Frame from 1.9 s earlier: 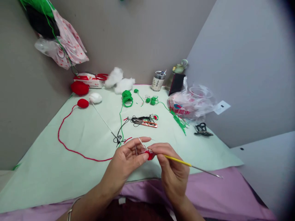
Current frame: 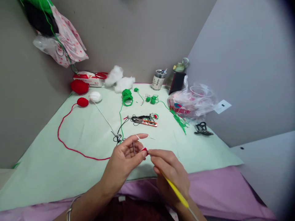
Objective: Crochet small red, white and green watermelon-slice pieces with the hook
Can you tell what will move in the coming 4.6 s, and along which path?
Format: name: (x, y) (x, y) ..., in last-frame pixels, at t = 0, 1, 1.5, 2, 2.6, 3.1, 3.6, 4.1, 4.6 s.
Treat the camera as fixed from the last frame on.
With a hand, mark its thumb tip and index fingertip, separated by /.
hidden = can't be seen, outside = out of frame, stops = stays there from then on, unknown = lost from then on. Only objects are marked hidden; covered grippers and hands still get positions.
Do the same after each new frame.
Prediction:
yellow-handled crochet hook: (175, 190) (184, 154) (176, 164) (175, 147) (187, 161) (171, 187) (180, 158) (180, 155) (176, 156)
left hand: (150, 150)/(148, 136) (147, 148)/(147, 136) (148, 146)/(150, 138) (151, 153)/(149, 137) (147, 150)/(148, 140) (153, 152)/(148, 136) (153, 152)/(151, 136) (150, 148)/(150, 137) (153, 154)/(144, 129)
right hand: (156, 167)/(147, 159) (166, 151)/(158, 151) (158, 154)/(151, 149) (162, 145)/(155, 146) (164, 156)/(156, 154) (154, 161)/(146, 154) (161, 150)/(153, 151) (163, 149)/(154, 150) (155, 152)/(151, 151)

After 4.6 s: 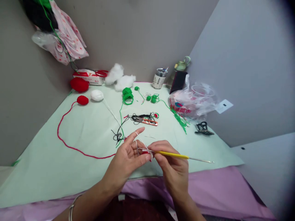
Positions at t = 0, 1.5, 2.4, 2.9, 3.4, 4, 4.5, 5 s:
yellow-handled crochet hook: (176, 155) (186, 156) (187, 160) (187, 157) (188, 157) (180, 163) (177, 153) (184, 149)
red and white crochet piece: (147, 155) (143, 156) (148, 158) (146, 155) (146, 154) (148, 158) (156, 150) (161, 150)
left hand: (153, 153)/(144, 128) (149, 146)/(147, 151) (154, 153)/(151, 145) (152, 147)/(149, 146) (150, 146)/(147, 146) (154, 150)/(147, 133) (136, 140)/(134, 123) (90, 102)/(87, 104)
right hand: (155, 152)/(151, 150) (167, 151)/(160, 151) (164, 151)/(157, 151) (165, 148)/(159, 148) (167, 150)/(160, 150) (157, 153)/(150, 152) (159, 145)/(161, 148) (163, 146)/(166, 148)

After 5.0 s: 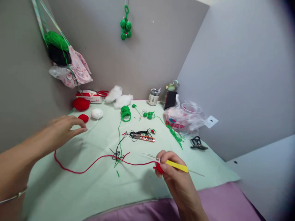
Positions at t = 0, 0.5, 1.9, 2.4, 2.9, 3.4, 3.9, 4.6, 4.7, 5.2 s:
yellow-handled crochet hook: (177, 166) (176, 169) (175, 175) (171, 177) (154, 202) outside (126, 189) (108, 164) (109, 162) (104, 164)
red and white crochet piece: (159, 167) (156, 171) (152, 169) (147, 166) (137, 169) (125, 188) (117, 160) (112, 145) (111, 145) (109, 148)
red-handled thread snips: (145, 138) (145, 138) (145, 138) (145, 138) (145, 138) (145, 138) (142, 138) (139, 137) (139, 137) (126, 147)
left hand: (95, 123)/(92, 126) (151, 162)/(150, 168) (148, 161)/(149, 147) (148, 162)/(145, 144) (140, 162)/(138, 142) (127, 179)/(129, 151) (120, 156)/(126, 139) (115, 145)/(118, 137) (114, 144)/(116, 137) (112, 147)/(116, 134)
right hand: (160, 163)/(163, 165) (157, 167)/(161, 169) (153, 165)/(156, 168) (149, 162)/(150, 167) (144, 175)/(139, 171) (133, 193)/(116, 202) (125, 160)/(120, 152) (144, 138)/(141, 141) (144, 138)/(141, 141) (128, 145)/(122, 157)

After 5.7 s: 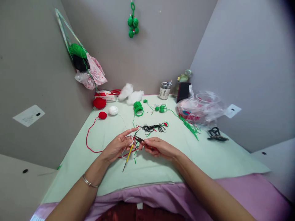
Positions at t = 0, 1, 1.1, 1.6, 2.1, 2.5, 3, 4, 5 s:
yellow-handled crochet hook: (129, 154) (145, 169) (143, 169) (143, 169) (147, 167) (144, 165) (146, 162) (150, 167) (152, 165)
red and white crochet piece: (133, 141) (146, 151) (144, 152) (143, 153) (144, 151) (139, 148) (139, 145) (141, 148) (144, 147)
red-handled thread snips: (142, 141) (163, 134) (163, 134) (163, 134) (163, 134) (161, 131) (155, 140) (152, 152) (152, 148)
left hand: (135, 140)/(138, 129) (148, 150)/(148, 134) (147, 152)/(147, 134) (146, 151)/(147, 136) (147, 150)/(145, 149) (142, 147)/(138, 145) (143, 144)/(138, 141) (144, 148)/(140, 145) (146, 146)/(141, 144)
right hand: (143, 139)/(140, 150) (146, 142)/(141, 144) (144, 144)/(139, 147) (141, 147)/(143, 150) (149, 145)/(150, 152) (165, 132)/(162, 135) (160, 140)/(154, 144) (152, 152)/(146, 160) (152, 146)/(147, 157)

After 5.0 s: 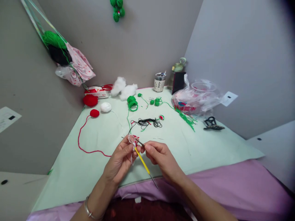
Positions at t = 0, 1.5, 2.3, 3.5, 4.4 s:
yellow-handled crochet hook: (144, 163) (156, 163) (157, 145) (171, 151) (168, 138)
red and white crochet piece: (135, 144) (143, 145) (142, 142) (146, 147) (145, 150)
red-handled thread snips: (143, 145) (174, 125) stops
left hand: (137, 143)/(133, 141) (144, 141)/(139, 140) (145, 141)/(142, 135) (149, 147)/(144, 131) (146, 146)/(143, 131)
right hand: (144, 143)/(140, 154) (150, 157)/(145, 140) (143, 145)/(145, 142) (151, 145)/(148, 144) (160, 138)/(154, 143)

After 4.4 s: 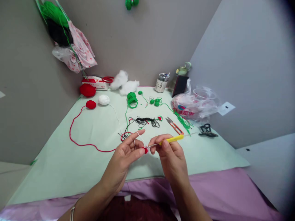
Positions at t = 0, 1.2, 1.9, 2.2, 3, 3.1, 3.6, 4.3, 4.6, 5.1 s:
yellow-handled crochet hook: (171, 140) (179, 150) (180, 147) (174, 149) (174, 149) (174, 149) (173, 142) (187, 162) (172, 179) (177, 154)
left hand: (147, 145)/(144, 130) (146, 146)/(146, 133) (147, 143)/(146, 132) (150, 146)/(147, 132) (151, 149)/(146, 132) (151, 149)/(146, 131) (151, 147)/(148, 134) (148, 145)/(147, 135) (152, 149)/(147, 133) (152, 148)/(149, 134)
right hand: (163, 139)/(156, 143) (165, 148)/(158, 149) (162, 144)/(157, 145) (156, 145)/(150, 145) (158, 146)/(153, 146) (158, 146)/(152, 146) (164, 141)/(158, 143) (163, 154)/(154, 153) (155, 159)/(146, 153) (157, 149)/(150, 147)

